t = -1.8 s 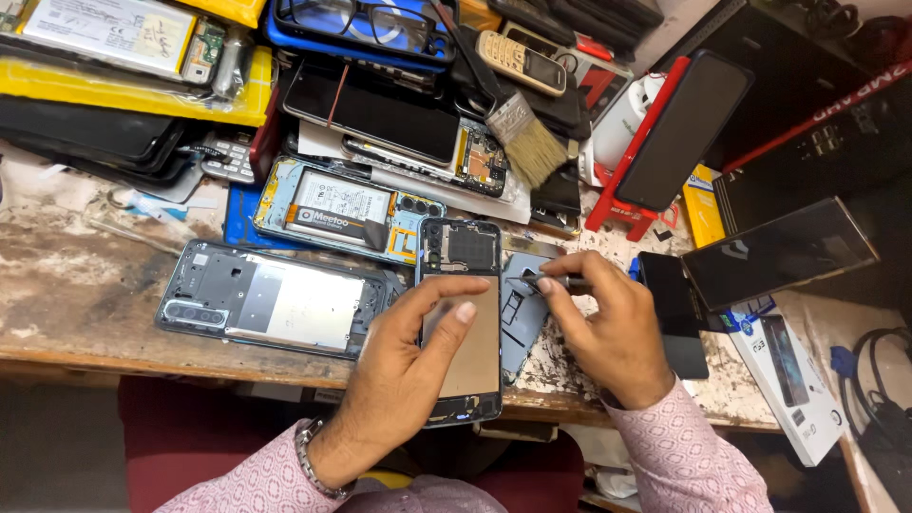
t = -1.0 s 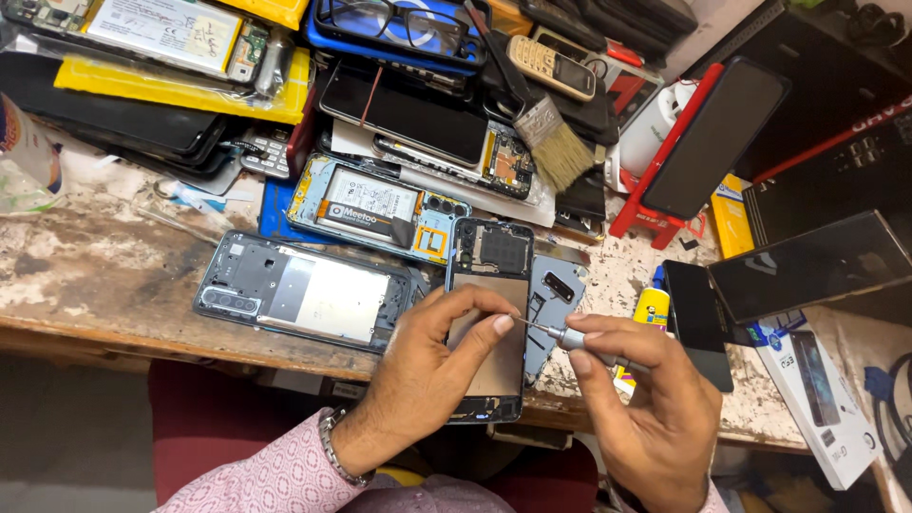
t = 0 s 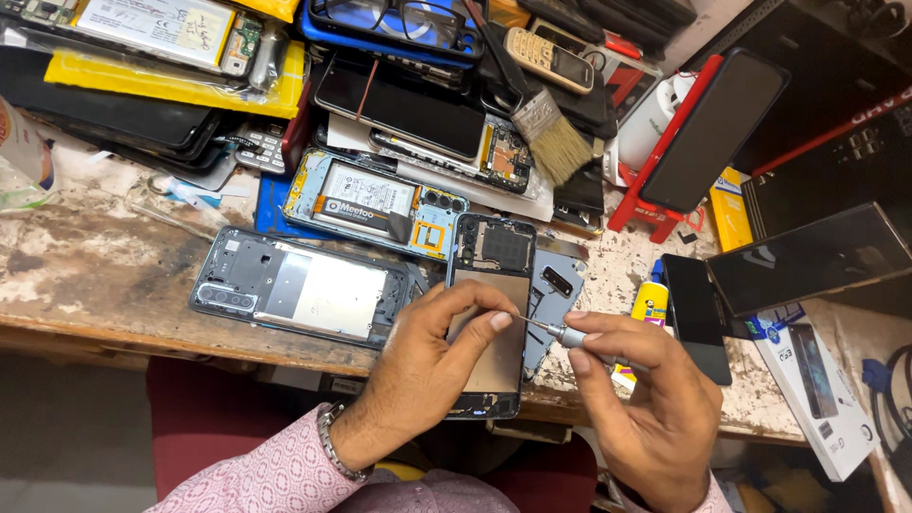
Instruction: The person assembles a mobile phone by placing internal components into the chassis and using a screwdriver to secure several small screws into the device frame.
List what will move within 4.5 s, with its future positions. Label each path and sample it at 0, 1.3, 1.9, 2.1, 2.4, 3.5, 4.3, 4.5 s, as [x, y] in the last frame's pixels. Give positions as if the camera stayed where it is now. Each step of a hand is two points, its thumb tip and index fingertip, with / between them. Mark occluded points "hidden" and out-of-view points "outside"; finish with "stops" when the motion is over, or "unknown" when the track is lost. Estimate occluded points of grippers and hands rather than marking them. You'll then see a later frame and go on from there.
open dark phone chassis with tan centre panel: [487, 316] [487, 307] [492, 311] [490, 313] [491, 314] [466, 270] stops
silver precision screwdriver: [574, 338] [570, 333] [571, 336] [572, 334] [571, 335] [587, 369] [576, 371] [575, 371]
left hand: [502, 315]/[505, 310] [499, 307]/[506, 301] [502, 310]/[509, 306] [500, 308]/[509, 306] [500, 310]/[510, 307] [477, 329]/[459, 227] [481, 335]/[470, 235] [479, 336]/[491, 256]
right hand: [577, 355]/[598, 339] [571, 346]/[598, 334] [570, 349]/[593, 336] [572, 349]/[599, 337] [573, 351]/[598, 337] [588, 384]/[606, 367] [570, 389]/[584, 361] [571, 393]/[594, 357]

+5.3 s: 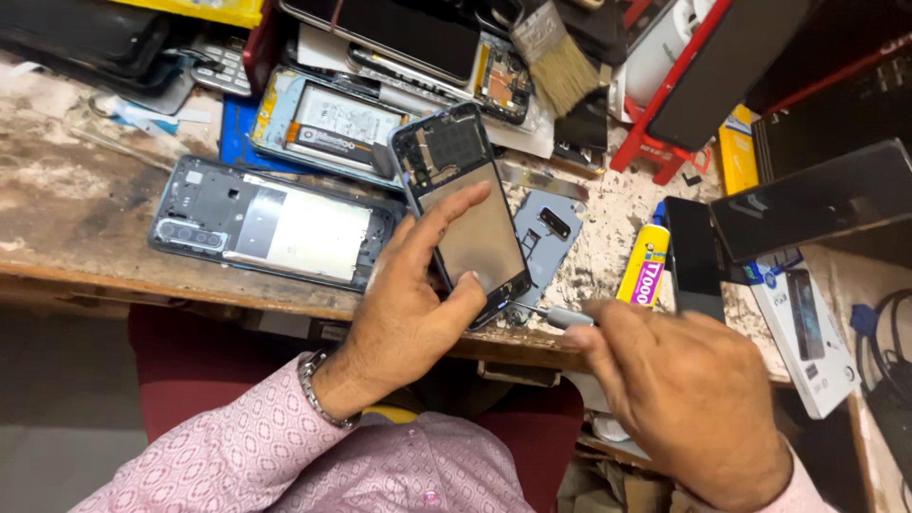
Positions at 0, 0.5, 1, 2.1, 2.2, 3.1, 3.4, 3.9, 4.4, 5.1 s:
open dark phone chassis with tan centre panel: [462, 215] [457, 220] [458, 222] [469, 243] [468, 245] [470, 248] [471, 251] [473, 254] [445, 213] [450, 221]
silver precision screwdriver: [571, 319] [564, 326] [631, 287] [562, 298] [563, 298] [563, 301] [562, 299] [562, 298] [568, 337] [578, 314]
left hand: [467, 281]/[476, 190] [466, 285]/[477, 191] [466, 284]/[469, 191] [485, 266]/[494, 258] [485, 266]/[491, 259] [484, 262]/[492, 260] [482, 264]/[492, 262] [481, 265]/[493, 261] [455, 273]/[468, 184] [461, 279]/[472, 190]
right hand: [580, 343]/[596, 312] [558, 346]/[578, 311] [614, 287]/[628, 268] [560, 315]/[591, 297] [562, 315]/[593, 295] [563, 316]/[593, 296] [560, 315]/[590, 298] [561, 312]/[591, 294] [570, 352]/[594, 337] [581, 329]/[607, 318]

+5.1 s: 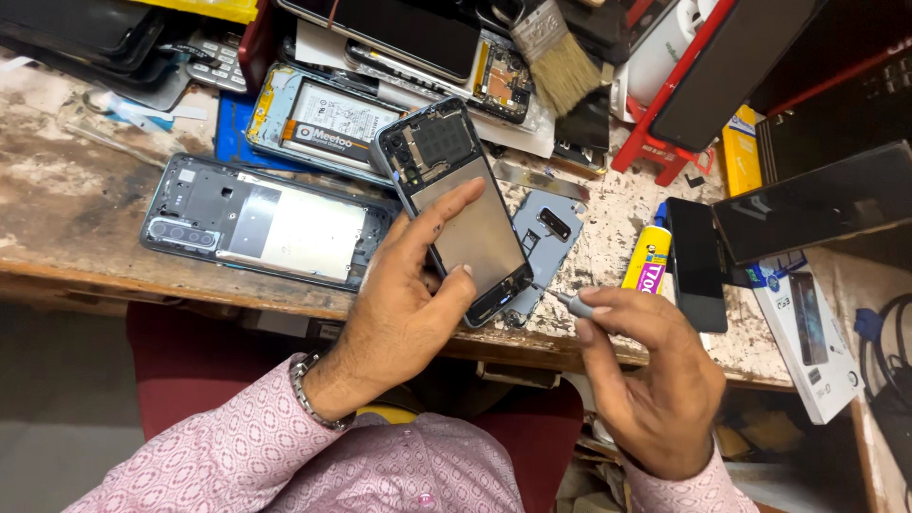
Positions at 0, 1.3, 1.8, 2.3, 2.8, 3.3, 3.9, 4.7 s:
open dark phone chassis with tan centre panel: [455, 212] [457, 214] [455, 214] [458, 223] [464, 222] [467, 232] [467, 229] [469, 246]
silver precision screwdriver: [580, 306] [584, 298] [588, 302] [590, 299] [588, 305] [613, 261] [619, 250] [569, 290]
left hand: [464, 271]/[477, 182] [460, 273]/[479, 185] [459, 275]/[476, 186] [462, 284]/[479, 197] [465, 286]/[485, 198] [463, 287]/[486, 195] [467, 276]/[497, 214] [487, 268]/[492, 259]
right hand: [582, 322]/[609, 310] [587, 319]/[604, 284] [593, 331]/[604, 291] [595, 324]/[609, 285] [584, 315]/[609, 302] [607, 263]/[618, 249] [614, 250]/[624, 239] [571, 306]/[598, 283]

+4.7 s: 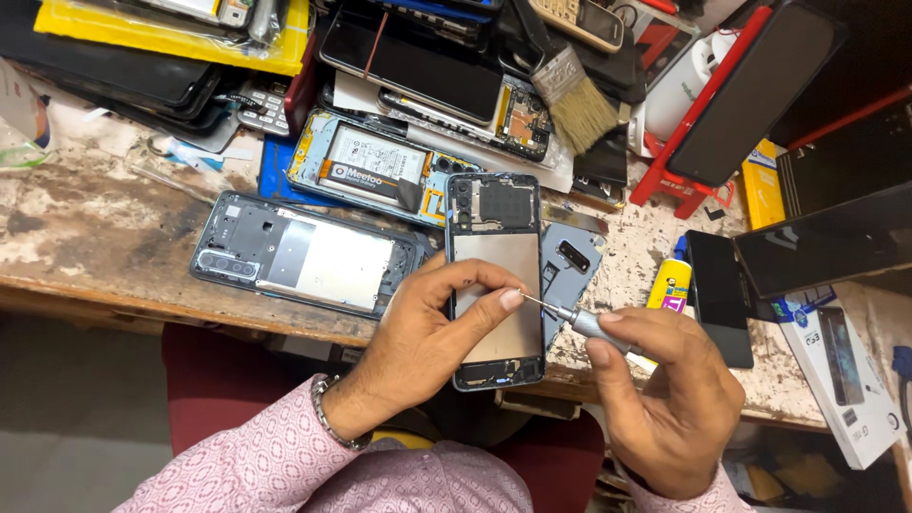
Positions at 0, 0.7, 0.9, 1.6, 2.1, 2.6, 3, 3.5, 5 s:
open dark phone chassis with tan centre panel: [496, 281] [498, 282] [499, 280] [500, 282] [499, 283] [502, 285] [502, 286] [504, 299] [502, 296]
silver precision screwdriver: [591, 325] [591, 323] [593, 319] [587, 321] [587, 320] [588, 319] [594, 317] [566, 225] [546, 207]
left hand: [512, 302]/[517, 293] [508, 294]/[517, 289] [507, 294]/[517, 289] [508, 294]/[523, 292] [509, 292]/[523, 293] [512, 293]/[522, 290] [513, 295]/[536, 276] [500, 310]/[532, 276] [497, 308]/[528, 278]
right hand: [594, 340]/[619, 320] [595, 338]/[617, 320] [599, 332]/[618, 316] [588, 339]/[610, 322] [590, 338]/[611, 321] [593, 335]/[612, 322] [596, 335]/[617, 320] [573, 240]/[586, 220] [554, 222]/[608, 225]

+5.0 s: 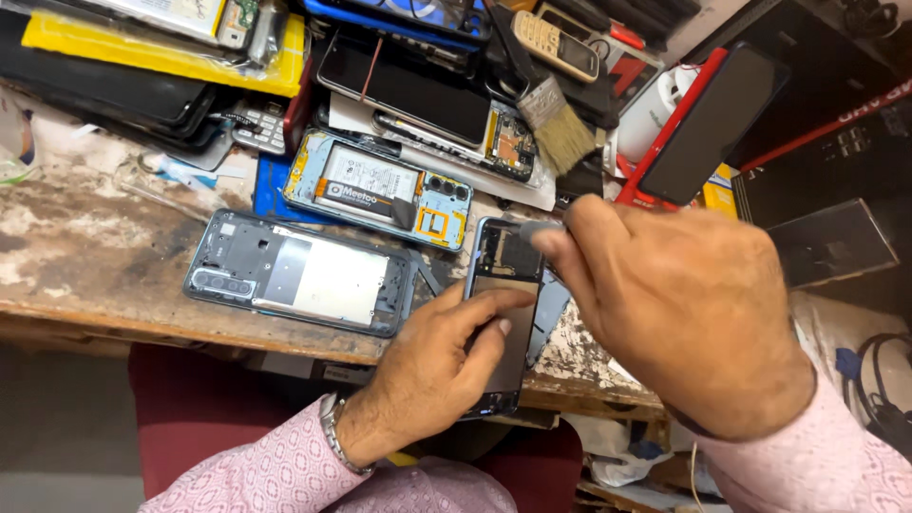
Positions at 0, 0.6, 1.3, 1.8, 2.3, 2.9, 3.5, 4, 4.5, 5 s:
silver precision screwdriver: [542, 232] [539, 234] [535, 229] [637, 290] [608, 315] [596, 336] [593, 340] [641, 337] [637, 396] hidden
left hand: [495, 329]/[522, 298] [498, 337]/[524, 310] [495, 329]/[520, 300] [502, 319]/[525, 293] [506, 315]/[512, 298] [512, 322]/[517, 315] [507, 317]/[515, 308] [506, 317]/[513, 312] [511, 323]/[517, 315] [522, 332]/[523, 326]
right hand: [550, 246]/[600, 248] [551, 239]/[599, 241] [532, 255]/[546, 220] [619, 287]/[636, 272] [592, 320]/[608, 305] [592, 344]/[604, 324] [583, 346]/[598, 326] [639, 344]/[662, 325] [642, 315]/[612, 298] [547, 343]/[544, 320]

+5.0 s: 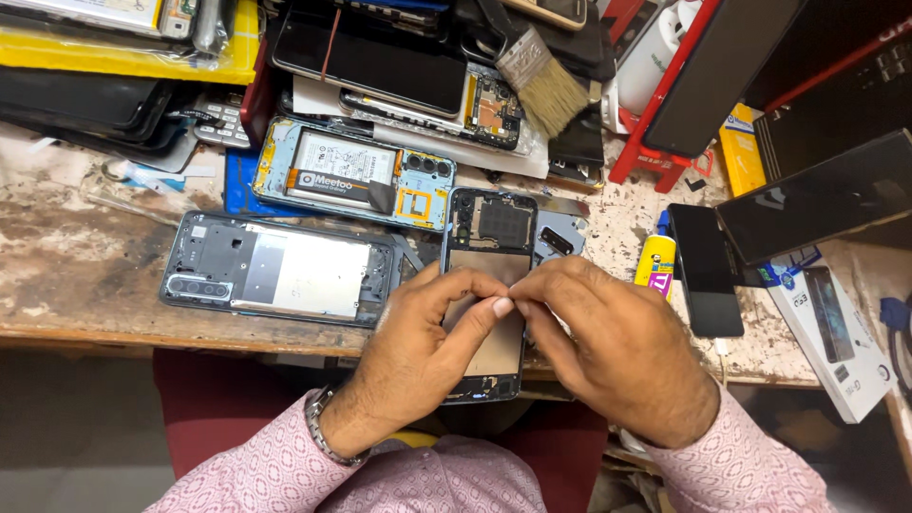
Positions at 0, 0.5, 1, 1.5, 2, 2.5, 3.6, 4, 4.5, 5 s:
silver precision screwdriver: hidden hidden hidden hidden [619, 310] [592, 318] [575, 320] [614, 270] [593, 234] [584, 230]
left hand: [502, 304]/[505, 297] [500, 306]/[503, 299] [501, 304]/[507, 293] [502, 298]/[504, 289] [498, 299]/[500, 290] [491, 289]/[499, 284] [492, 290]/[501, 287] [492, 307]/[513, 280] [491, 309]/[515, 284] [490, 312]/[516, 288]
right hand: [528, 314]/[523, 291] [524, 322]/[526, 299] [526, 310]/[532, 294] [657, 274]/[646, 263] [648, 263]/[633, 252] [590, 330]/[624, 318] [572, 335]/[599, 327] [613, 286]/[636, 278] [592, 248]/[613, 241] [585, 247]/[604, 233]

